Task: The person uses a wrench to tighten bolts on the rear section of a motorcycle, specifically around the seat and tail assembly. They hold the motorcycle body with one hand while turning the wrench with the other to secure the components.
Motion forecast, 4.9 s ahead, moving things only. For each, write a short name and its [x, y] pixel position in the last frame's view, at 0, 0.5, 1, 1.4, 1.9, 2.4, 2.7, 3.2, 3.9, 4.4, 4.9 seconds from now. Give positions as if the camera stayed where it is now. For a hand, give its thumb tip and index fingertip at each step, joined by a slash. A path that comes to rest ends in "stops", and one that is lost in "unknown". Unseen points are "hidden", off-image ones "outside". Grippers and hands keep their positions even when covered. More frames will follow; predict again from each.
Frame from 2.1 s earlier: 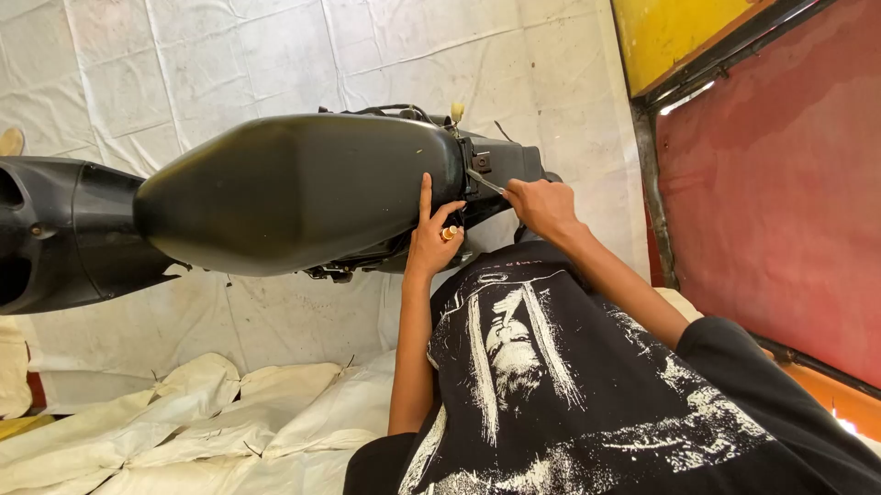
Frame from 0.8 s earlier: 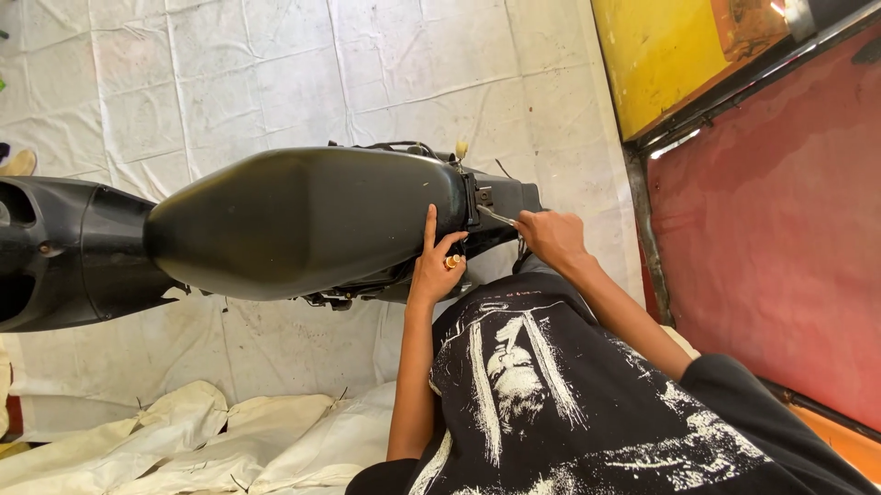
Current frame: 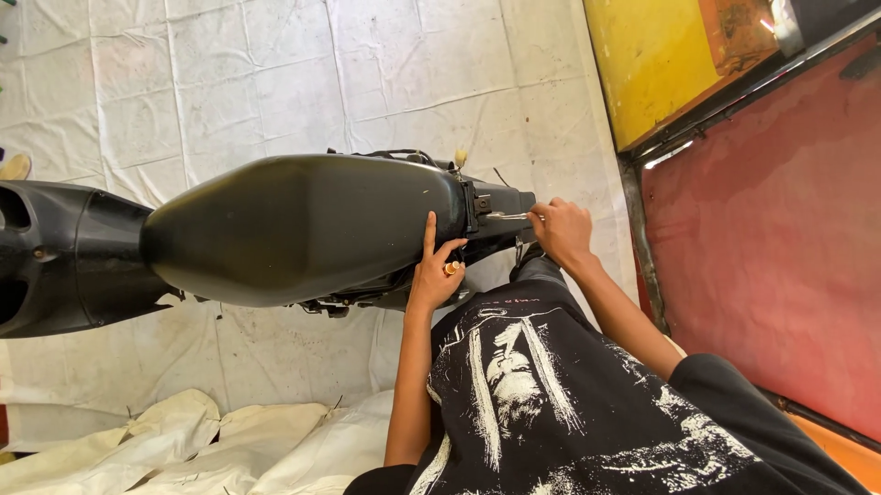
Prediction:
slim toothbrush-like tool: [518, 217] [506, 212] [494, 213] [493, 208] [485, 209] [492, 207] [493, 210] [499, 211] [494, 203] [490, 204] [498, 195]
right hand: [530, 214]/[533, 214] [518, 207]/[520, 207] [505, 211]/[504, 211] [506, 204]/[509, 204] [494, 207]/[495, 206] [506, 205]/[507, 206] [507, 206]/[508, 206] [511, 207]/[513, 205] [507, 200]/[509, 200] [500, 202]/[501, 202] [510, 186]/[513, 187]

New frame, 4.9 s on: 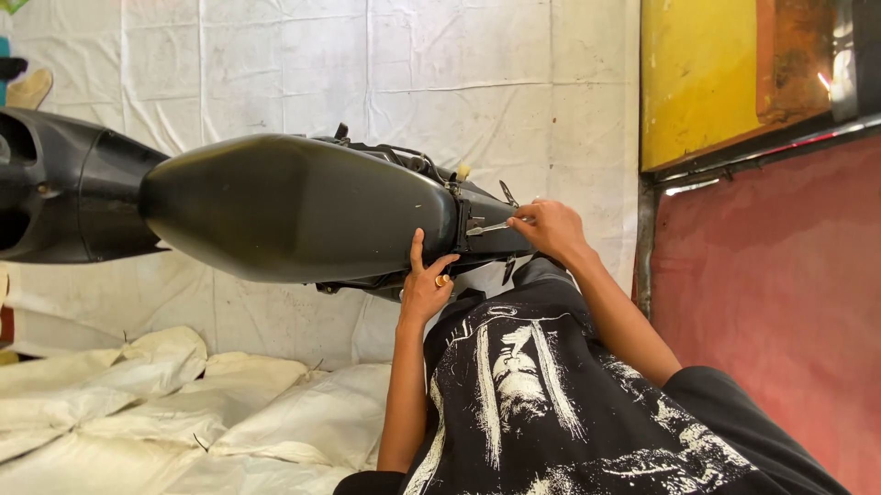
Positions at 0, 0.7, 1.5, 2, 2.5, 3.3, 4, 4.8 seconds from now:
slim toothbrush-like tool: [498, 227] [526, 227] [533, 274] [570, 285] [577, 277] [680, 273] [619, 250] [586, 264]
small clear spray bottle with gold top: [442, 281] [464, 277] [508, 373] [510, 386] [538, 360] [587, 305] [596, 305] [547, 320]
left hand: [446, 282]/[459, 260] [472, 280]/[477, 275] [497, 331]/[495, 327] [522, 364]/[500, 332] [553, 358]/[538, 330] [590, 300]/[571, 279] [605, 296]/[579, 283] [562, 321]/[537, 296]
right hand: [510, 221]/[514, 223] [537, 221]/[541, 221] [545, 273]/[548, 275] [579, 288]/[583, 290] [584, 276]/[589, 277] [696, 259]/[704, 263] [634, 245]/[636, 246] [597, 258]/[588, 262]

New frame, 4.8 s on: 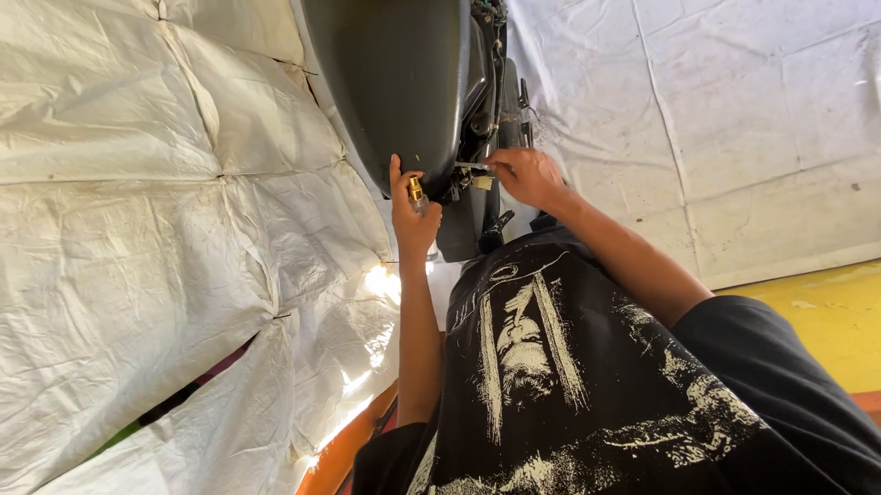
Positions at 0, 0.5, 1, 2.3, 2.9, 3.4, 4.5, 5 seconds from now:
slim toothbrush-like tool: [483, 166] [498, 146] [488, 152] [502, 131] [535, 121] [553, 100] [507, 122] [491, 144]
small clear spray bottle with gold top: [418, 199] [416, 199] [418, 200] [416, 199] [451, 178] [478, 156] [424, 208] [422, 225]
left hand: [431, 205]/[423, 175] [429, 209]/[422, 180] [431, 210]/[423, 180] [430, 209]/[420, 179] [461, 188]/[454, 156] [486, 169]/[486, 130] [434, 217]/[422, 187] [435, 231]/[418, 207]
right hand: [495, 167]/[486, 165] [512, 151]/[504, 144] [502, 159]/[496, 153] [517, 134]/[510, 134] [551, 132]/[543, 127] [567, 109]/[559, 108] [528, 114]/[517, 116] [501, 135]/[494, 137]

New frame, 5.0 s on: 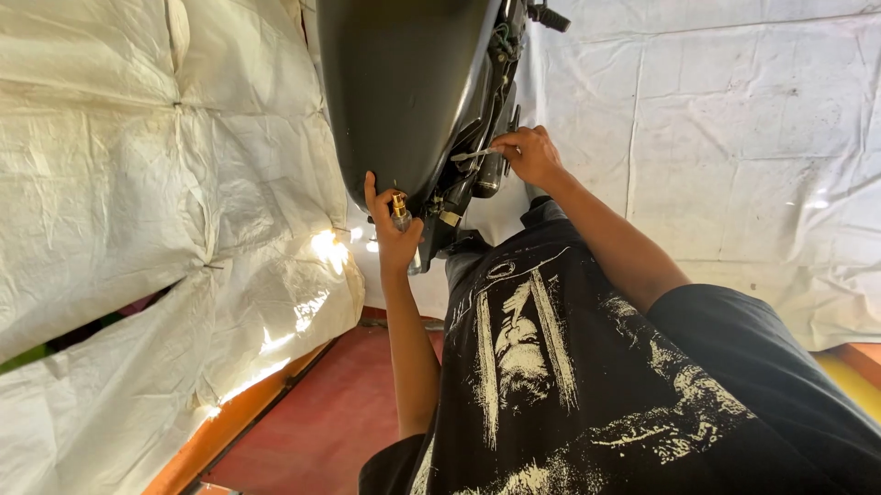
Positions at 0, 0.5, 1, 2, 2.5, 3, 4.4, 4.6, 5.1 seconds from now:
slim toothbrush-like tool: [485, 153] [498, 148] [498, 152] [487, 161] [481, 170] [482, 167] [472, 187] [477, 178] [475, 160]
small clear spray bottle with gold top: [401, 214] [401, 218] [397, 222] [393, 222] [399, 226] [465, 259] [468, 256] [462, 252] [422, 236]
left hand: [413, 224]/[403, 195] [416, 226]/[404, 200] [412, 225]/[398, 202] [409, 225]/[396, 200] [415, 214]/[375, 195] [441, 209]/[465, 231] [462, 222]/[472, 243] [456, 214]/[468, 239] [414, 208]/[408, 174]
right hand: [497, 147]/[490, 147] [511, 143]/[504, 145] [515, 149]/[508, 150] [502, 161]/[494, 163] [497, 168]/[491, 167] [499, 167]/[493, 170] [488, 182]/[482, 185] [492, 175]/[488, 174] [489, 159]/[486, 158]

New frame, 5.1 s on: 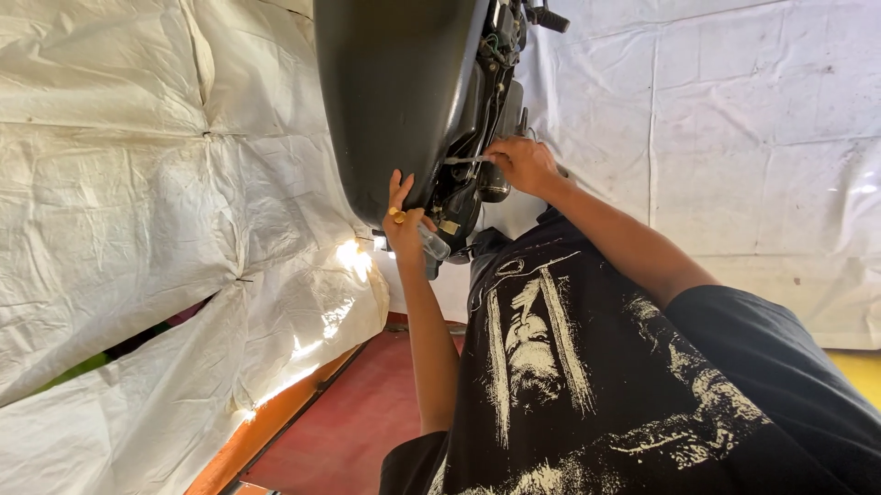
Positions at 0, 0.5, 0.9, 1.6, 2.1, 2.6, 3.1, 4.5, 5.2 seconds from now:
slim toothbrush-like tool: [476, 159] [482, 141] [485, 133] [486, 129] [489, 117] [510, 107] [489, 125] [497, 118] [501, 91]
small clear spray bottle with gold top: [427, 239] [424, 240] [421, 237] [411, 228] [428, 214] [434, 210] [434, 203] [421, 230] [435, 208]
left hand: [417, 212]/[409, 178] [413, 213]/[411, 188] [412, 210]/[411, 186] [409, 201]/[413, 177] [432, 190]/[442, 164] [441, 186]/[453, 161] [441, 190]/[454, 164] [415, 207]/[421, 188] [422, 186]/[426, 169]
right hand: [490, 158]/[487, 157] [490, 142]/[486, 140] [500, 137]/[493, 138] [502, 139]/[496, 136] [507, 113]/[502, 112] [526, 109]/[525, 109] [500, 132]/[495, 133] [508, 117]/[509, 119] [514, 93]/[512, 98]

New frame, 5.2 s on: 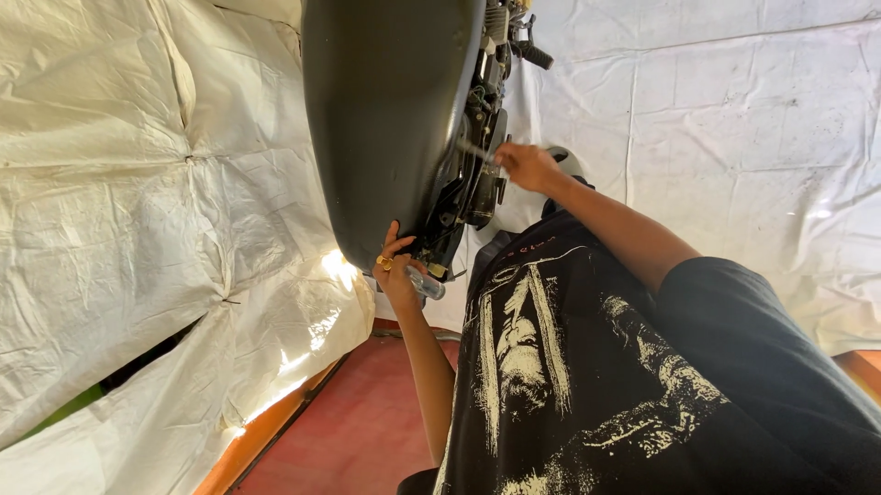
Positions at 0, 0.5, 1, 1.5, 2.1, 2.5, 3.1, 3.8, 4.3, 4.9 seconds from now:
slim toothbrush-like tool: [486, 155] [488, 149] [483, 154] [489, 149] [492, 148] [489, 148] [480, 170] [480, 180] [496, 138] [513, 143]
right hand: [498, 159]/[497, 162] [498, 156]/[491, 160] [488, 154]/[482, 164] [493, 151]/[487, 158] [500, 150]/[493, 157] [498, 151]/[489, 158] [484, 175]/[483, 191] [485, 190]/[483, 201] [504, 139]/[504, 150] [528, 147]/[524, 160]

